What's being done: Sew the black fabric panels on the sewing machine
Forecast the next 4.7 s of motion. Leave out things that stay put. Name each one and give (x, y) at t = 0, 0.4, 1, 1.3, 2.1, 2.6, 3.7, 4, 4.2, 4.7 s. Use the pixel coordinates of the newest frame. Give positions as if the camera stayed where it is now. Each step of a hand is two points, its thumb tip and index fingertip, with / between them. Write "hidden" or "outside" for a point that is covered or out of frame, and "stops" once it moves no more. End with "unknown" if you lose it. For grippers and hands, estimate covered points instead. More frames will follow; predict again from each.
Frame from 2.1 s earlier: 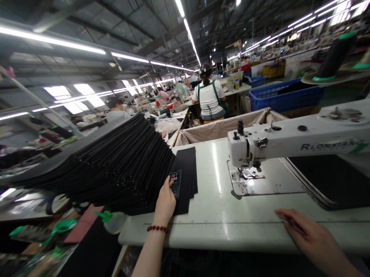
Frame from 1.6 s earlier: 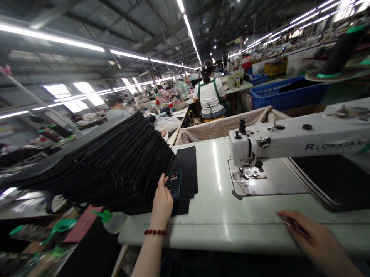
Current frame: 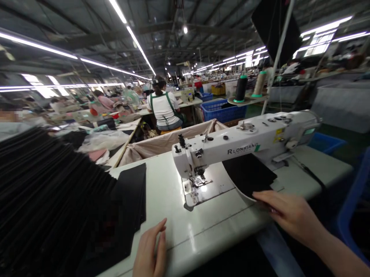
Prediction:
black fabric panel: (249, 175) (200, 223) (180, 237) (190, 228) (190, 226) (189, 225) (186, 207) (183, 197) (181, 191) (176, 178)
small thread snips: (265, 205) (235, 201) (202, 198) stops
left hand: (163, 238)/(165, 222) (212, 241)/(216, 217) (188, 232)/(189, 208) (196, 216)/(195, 194) (196, 214)/(195, 193) (194, 211)/(195, 193) (193, 211)/(194, 195) (193, 212)/(193, 196) (193, 212)/(193, 195) (191, 208)/(193, 194)
right hand: (269, 207)/(253, 196) (207, 269)/(203, 270) (207, 199)/(197, 191) stops

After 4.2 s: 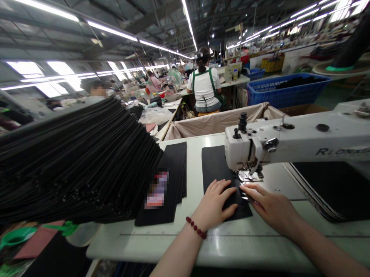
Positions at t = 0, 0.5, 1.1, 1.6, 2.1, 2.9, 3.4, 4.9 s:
black fabric panel: (223, 180) (220, 165) (218, 156) (216, 155) (216, 157) (199, 263) (246, 227) (247, 229)
small thread snips: (247, 198) (247, 198) (249, 198) (249, 198) (250, 199) (252, 214) (335, 266) (343, 274)
left hand: (237, 207)/(239, 190) (235, 202)/(238, 188) (233, 197)/(235, 178) (234, 197)/(233, 178) (235, 200)/(230, 177) outside/(239, 265) (237, 270)/(272, 255) (315, 263)/(324, 269)
right hand: (256, 200)/(242, 188) (255, 200)/(242, 187) (256, 201)/(242, 187) (255, 200)/(242, 187) (257, 199)/(243, 187) (259, 218)/(243, 205) (331, 266)/(308, 237) outside

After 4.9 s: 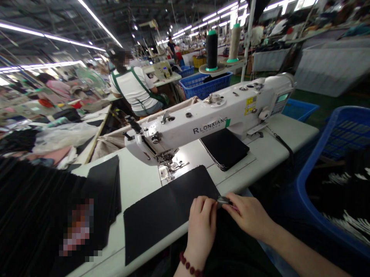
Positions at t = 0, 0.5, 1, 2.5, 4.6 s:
black fabric panel: (169, 212) (170, 211) (176, 207) (194, 260) hidden
small thread snips: (227, 202) (226, 199) (227, 199) (239, 193) (229, 171)
left hand: (212, 206)/(217, 206) (213, 205)/(218, 207) (217, 246)/(207, 228) outside unknown
right hand: (227, 206)/(229, 207) (225, 200)/(230, 203) (221, 206)/(221, 195) (227, 204)/(225, 194) (225, 172)/(222, 159)

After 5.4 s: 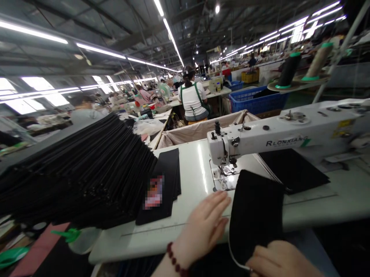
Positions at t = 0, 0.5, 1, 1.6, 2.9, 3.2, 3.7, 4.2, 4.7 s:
black fabric panel: (257, 219) (223, 225) (217, 218) (219, 205) (219, 203) (217, 199) (214, 191) (211, 177) (207, 163)
small thread snips: (250, 188) (225, 185) (232, 187) stops
left hand: (220, 223)/(229, 203) (222, 231)/(226, 211) (221, 210)/(222, 192) (221, 191)/(223, 176) (220, 190)/(222, 178) (220, 190)/(222, 178) (220, 190)/(222, 178) (218, 188)/(222, 178) (218, 187)/(222, 177)
right hand: (268, 274)/(259, 268) (228, 187)/(219, 178) (237, 189)/(228, 181) (235, 189)/(225, 179) stops

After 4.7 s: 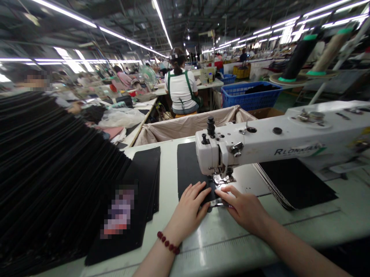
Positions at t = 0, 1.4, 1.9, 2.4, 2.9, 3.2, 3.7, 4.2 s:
black fabric panel: (195, 171) (191, 161) (191, 162) (190, 164) (188, 167) (199, 211) outside (210, 246)
small thread snips: (223, 203) (223, 203) (227, 205) (224, 203) (226, 203) (229, 202) (235, 240) (299, 263)
left hand: (207, 203)/(213, 190) (208, 201)/(209, 182) (209, 203)/(211, 184) (209, 204)/(211, 186) (212, 205)/(205, 182) outside/(221, 227) outside (206, 268)/(219, 260)
right hand: (231, 204)/(218, 191) (232, 205)/(218, 192) (232, 204)/(219, 194) (231, 204)/(219, 194) (231, 204)/(219, 195) (233, 204)/(221, 195) (245, 238)/(225, 224) (296, 265)/(278, 248)

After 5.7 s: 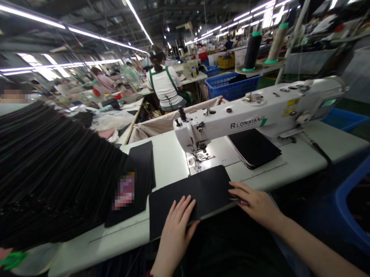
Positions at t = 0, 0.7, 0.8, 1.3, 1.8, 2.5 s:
black fabric panel: (191, 199) (212, 228) (215, 232) (209, 210) (219, 230) (169, 221)
small thread snips: (239, 201) (252, 172) (254, 171) (263, 183) (247, 203) (235, 216)
left hand: (194, 221)/(196, 202) (143, 232)/(140, 231) (143, 234)/(140, 229) (165, 273)/(172, 266) (207, 231)/(202, 207) (143, 195)/(142, 185)
right hand: (242, 200)/(231, 192) (244, 177)/(241, 174) (246, 177)/(242, 175) (257, 186)/(252, 181) (237, 208)/(232, 198) (225, 228)/(223, 227)

